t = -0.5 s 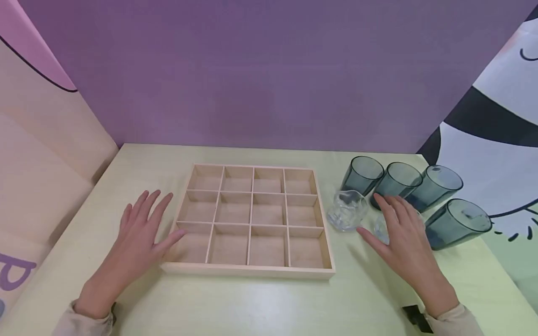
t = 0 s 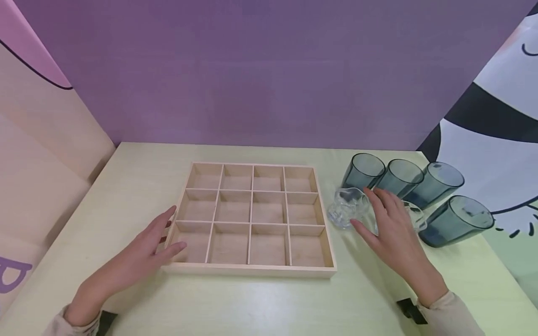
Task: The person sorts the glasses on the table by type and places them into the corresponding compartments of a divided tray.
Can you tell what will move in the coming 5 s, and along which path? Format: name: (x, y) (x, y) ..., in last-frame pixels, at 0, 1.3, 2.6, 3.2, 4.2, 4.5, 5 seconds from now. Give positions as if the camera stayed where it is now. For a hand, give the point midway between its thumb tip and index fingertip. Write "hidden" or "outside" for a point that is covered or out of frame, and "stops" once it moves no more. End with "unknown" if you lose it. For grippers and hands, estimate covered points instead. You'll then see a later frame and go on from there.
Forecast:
small clear glass: (347, 208) (341, 205) (341, 207) (342, 208) (346, 207) (350, 204) (355, 199)
left hand: (193, 221) (189, 236) (188, 242) stops
right hand: (364, 205) (346, 199) (344, 201) (344, 201) (349, 199) (354, 196) (358, 191)

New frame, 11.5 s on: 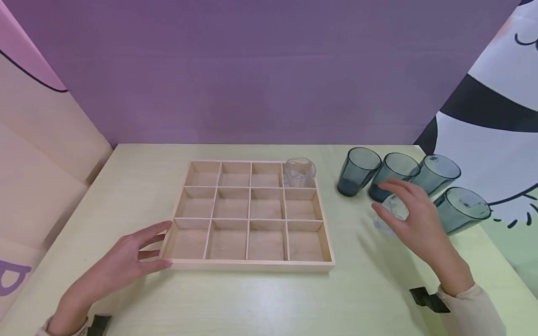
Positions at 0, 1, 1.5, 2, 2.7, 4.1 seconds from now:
small clear glass: (395, 214) (393, 215) (392, 215) (391, 215) (385, 218) (372, 208)
right hand: (381, 196) (393, 202) (392, 203) (392, 205) (386, 207) (371, 202)

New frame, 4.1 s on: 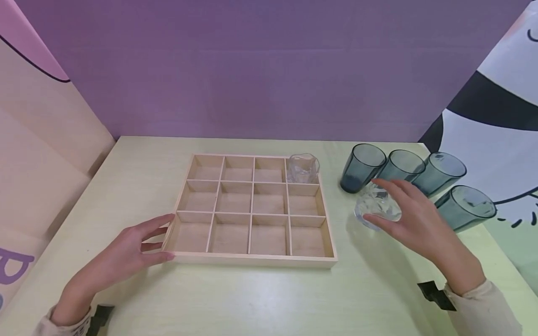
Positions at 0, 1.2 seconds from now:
small clear glass: (377, 205) (343, 179)
right hand: (375, 199) (341, 175)

